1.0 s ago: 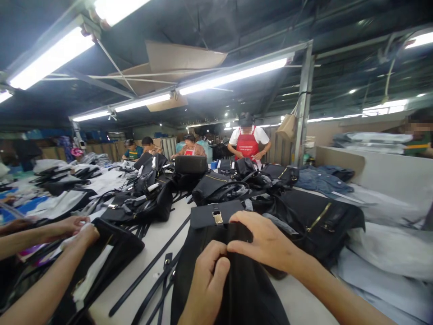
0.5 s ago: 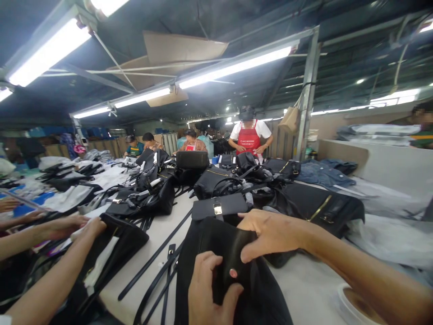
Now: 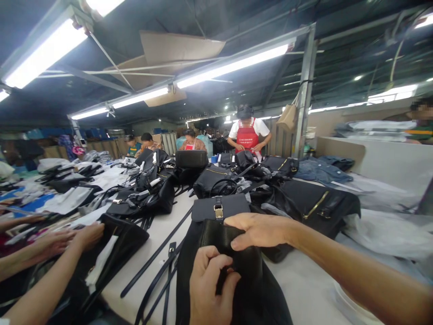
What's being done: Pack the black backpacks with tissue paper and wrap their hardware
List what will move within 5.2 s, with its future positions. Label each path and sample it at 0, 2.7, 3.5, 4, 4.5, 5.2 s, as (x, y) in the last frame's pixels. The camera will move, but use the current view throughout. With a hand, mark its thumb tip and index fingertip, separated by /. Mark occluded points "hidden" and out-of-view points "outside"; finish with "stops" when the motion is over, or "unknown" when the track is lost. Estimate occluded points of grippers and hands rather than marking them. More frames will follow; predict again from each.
black backpack with gold buckle: (227, 266) (228, 244) (227, 247) (225, 248) (219, 248) (218, 243)
left hand: (227, 271)/(233, 267) (242, 260)/(269, 246) (257, 229)/(260, 232) (255, 233)/(256, 234) (253, 236)/(258, 236) (258, 249)/(267, 249)
right hand: (236, 248)/(226, 242) (258, 234)/(256, 230) (258, 238)/(261, 244) (258, 240)/(259, 240) (293, 263)/(285, 253) (235, 209)/(247, 191)

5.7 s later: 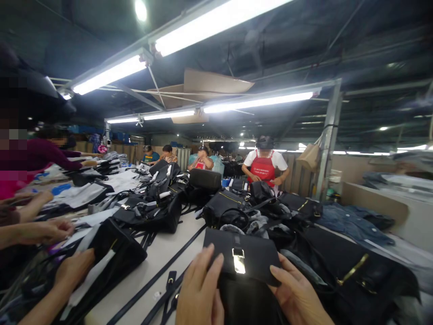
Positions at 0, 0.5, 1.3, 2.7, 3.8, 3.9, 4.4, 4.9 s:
black backpack with gold buckle: (238, 289) (243, 299) (253, 315) (245, 316) (255, 299) (253, 299) (256, 303) (249, 308)
right hand: (271, 266)/(266, 252) (260, 263)/(246, 257) (279, 300)/(259, 285) (259, 293)/(244, 279) (270, 271)/(251, 263) (271, 273)/(253, 262) (269, 279)/(252, 264) (257, 284)/(245, 273)

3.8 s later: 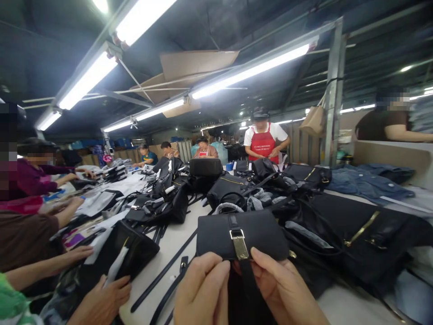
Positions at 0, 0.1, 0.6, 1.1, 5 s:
right hand: (254, 247)/(238, 242) (253, 249)/(239, 241) (253, 255)/(240, 242) (245, 260)/(237, 252) (386, 252)/(390, 248)

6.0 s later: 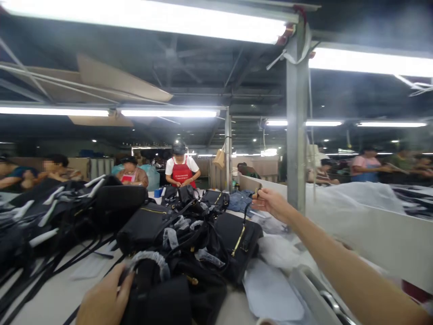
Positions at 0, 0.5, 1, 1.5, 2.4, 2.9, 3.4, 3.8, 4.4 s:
black leather strap tag with gold emblem: (254, 199) (194, 252) (178, 263) (172, 282) (149, 282) (150, 271) (142, 282) (135, 298) (137, 295)
yellow rubber band: (257, 191) (212, 227) (238, 219) (241, 271) hidden hidden hidden hidden hidden
right hand: (255, 193)/(259, 194) (208, 227)/(208, 222) (240, 220)/(242, 216) (242, 259)/(245, 261) (149, 302)/(154, 318) (142, 268)/(134, 274) unknown

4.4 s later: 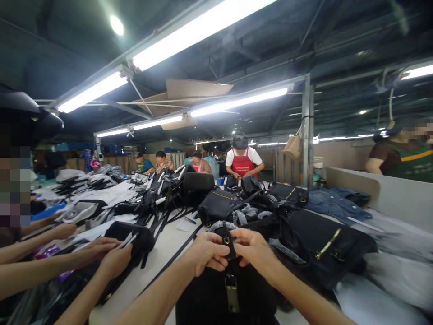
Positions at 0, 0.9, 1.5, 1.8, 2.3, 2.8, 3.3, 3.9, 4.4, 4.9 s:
black backpack with gold buckle: (227, 291) (227, 291) (227, 291) (227, 291) (227, 291) (227, 291) (227, 291) (222, 271) (224, 314) (224, 319)
black leather strap tag with gold emblem: (227, 244) (231, 247) (233, 244) (230, 243) (230, 243) (232, 244) (234, 249) (226, 245) (221, 260) (218, 287)
left hand: (231, 253)/(230, 248) (232, 257)/(233, 254) (232, 252)/(231, 250) (238, 248)/(235, 247) (236, 250)/(236, 248) (222, 251)/(229, 253) (225, 242)/(229, 247) (218, 225)/(218, 234) (227, 235)/(229, 241) unknown
right hand: (228, 246)/(225, 240) (236, 250)/(234, 237) (240, 261)/(239, 248) (238, 254)/(236, 241) (234, 254)/(235, 241) (241, 256)/(242, 247) (236, 256)/(238, 262) (230, 259)/(225, 258) (223, 275)/(225, 283) (223, 297)/(227, 308)

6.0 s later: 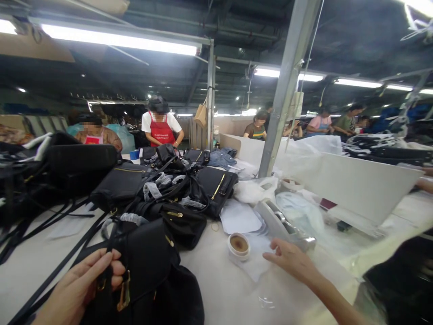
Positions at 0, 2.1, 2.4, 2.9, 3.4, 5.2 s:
black leather strap tag with gold emblem: hidden (65, 272) (51, 274) (86, 266) (91, 257) (106, 264)
white tissue paper sheet: (257, 262) (102, 282) (94, 277) (103, 276) (107, 268) (115, 266)
right hand: (268, 251)/(274, 253) (108, 222)/(110, 214) (107, 222)/(113, 212) (86, 235)/(110, 213) (106, 224)/(114, 212) (115, 233)/(119, 235)

